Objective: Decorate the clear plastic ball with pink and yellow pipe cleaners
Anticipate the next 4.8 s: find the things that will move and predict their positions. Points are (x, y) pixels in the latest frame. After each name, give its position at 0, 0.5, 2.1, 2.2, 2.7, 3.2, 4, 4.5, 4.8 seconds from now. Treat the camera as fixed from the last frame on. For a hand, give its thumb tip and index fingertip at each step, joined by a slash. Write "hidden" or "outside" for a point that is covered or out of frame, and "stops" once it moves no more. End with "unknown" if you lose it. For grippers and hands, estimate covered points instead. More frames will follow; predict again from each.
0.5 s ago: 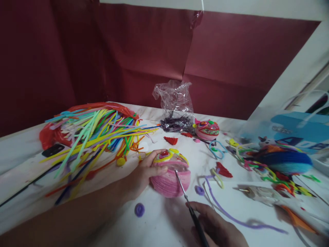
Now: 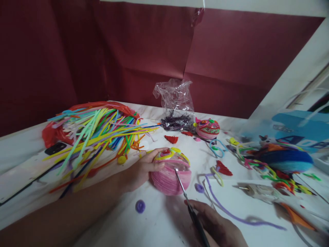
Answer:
clear plastic ball with pink and yellow pipe cleaners and red eyes: (171, 172) (172, 172) (183, 178) (182, 177) (178, 170) (179, 171) (177, 173) (181, 171) (178, 171)
black-handled scissors: hidden (191, 211) (194, 224) stops
left hand: (167, 167)/(173, 151) (162, 165)/(172, 151) (170, 177)/(175, 156) (172, 182)/(177, 155) (174, 183)/(171, 149) (177, 186)/(173, 151) (171, 176)/(171, 152) (173, 172)/(172, 152) (170, 170)/(173, 153)

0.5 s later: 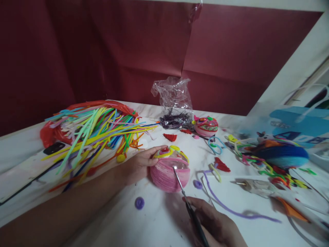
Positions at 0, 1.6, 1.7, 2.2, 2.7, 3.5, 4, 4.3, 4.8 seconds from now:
clear plastic ball with pink and yellow pipe cleaners and red eyes: (170, 169) (180, 175) (179, 174) (176, 168) (176, 169) (175, 171) (179, 169) (176, 169) (178, 172)
black-handled scissors: (189, 207) (192, 219) stops
short pale yellow pipe cleaner: (216, 174) (216, 174) (216, 174) (216, 174) (216, 174) hidden hidden hidden (197, 183)
left hand: (160, 163)/(170, 149) (168, 174)/(173, 153) (170, 179)/(175, 153) (172, 179)/(169, 147) (175, 183)/(171, 148) (170, 173)/(169, 149) (171, 169)/(170, 150) (168, 167)/(171, 150) (167, 164)/(173, 156)
right hand: (190, 219)/(179, 203) (196, 186)/(195, 166) (189, 182)/(190, 161) (183, 183)/(190, 158) (182, 184)/(190, 161) (220, 166)/(227, 174) unknown

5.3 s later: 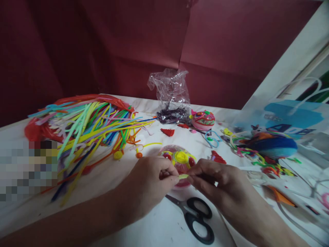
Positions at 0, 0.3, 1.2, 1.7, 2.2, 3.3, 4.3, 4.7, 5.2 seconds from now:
short pale yellow pipe cleaner: (183, 176) (182, 167) (185, 170) (183, 171) (185, 189) (214, 186) (194, 187) (187, 188) (185, 184)
left hand: (179, 179)/(177, 188) (174, 171)/(174, 181) (179, 174)/(177, 183) (175, 176)/(174, 185) (179, 194)/(177, 203) (185, 189)/(178, 218) (191, 214)/(181, 228) (186, 204)/(179, 221) (183, 193)/(177, 214)
right hand: (187, 175)/(185, 185) (181, 174)/(184, 179) (184, 171)/(189, 183) (185, 173)/(190, 187) (185, 184)/(188, 199) (218, 187)/(215, 189) (184, 200)/(192, 216) (194, 189)/(191, 199) (187, 195)/(194, 210)

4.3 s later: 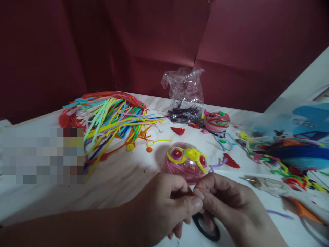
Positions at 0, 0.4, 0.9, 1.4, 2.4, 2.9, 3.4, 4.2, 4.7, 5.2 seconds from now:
clear plastic ball with pink and yellow pipe cleaners and red eyes: (186, 163) (186, 163) (186, 163) (186, 163) (186, 163) (185, 163) (189, 166) (189, 166) (197, 171) (188, 164)
short pale yellow pipe cleaner: (203, 178) (196, 179) (194, 175) (195, 172) (188, 177) (175, 141) (190, 167) (193, 172) (192, 158) (184, 150)
left hand: (198, 201)/(188, 212) (194, 191)/(186, 205) (191, 183)/(184, 200) (197, 178)/(191, 194) (180, 181)/(173, 198) (171, 142)/(168, 151) (183, 168)/(179, 182) (186, 172)/(187, 186) (185, 161)/(186, 174) (182, 155)/(177, 168)
right hand: (193, 187)/(199, 204) (203, 178)/(199, 188) (196, 184)/(201, 200) (195, 179)/(198, 195) (197, 179)/(194, 191) (195, 164)/(195, 150) (192, 163)/(192, 173) (201, 175)/(203, 190) (210, 179)/(204, 158) (195, 165)/(194, 148)

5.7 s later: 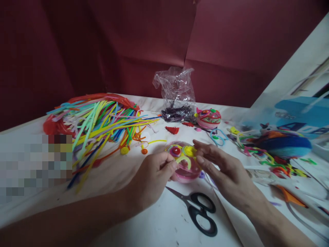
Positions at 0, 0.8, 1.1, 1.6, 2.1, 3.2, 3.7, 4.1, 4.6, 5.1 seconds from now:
short pale yellow pipe cleaner: (184, 159) (186, 158) (187, 157) (187, 156) (188, 155) (186, 151) (185, 153) (184, 151) (187, 156) (189, 153)
left hand: (176, 161)/(175, 175) (177, 156)/(178, 159) (181, 156)/(190, 146) (182, 155)/(188, 145) (183, 155)/(190, 144) (178, 152)/(190, 144) (181, 154)/(192, 148) (179, 152)/(191, 147) (185, 163)/(191, 146) (184, 163)/(191, 145)
right hand: (195, 157)/(192, 156) (190, 160)/(192, 167) (189, 159)/(194, 166) (191, 155)/(192, 163) (190, 154)/(193, 161) (191, 157)/(190, 156) (192, 158)/(189, 155) (194, 157)/(189, 155) (192, 156)/(191, 159) (197, 151)/(196, 156)

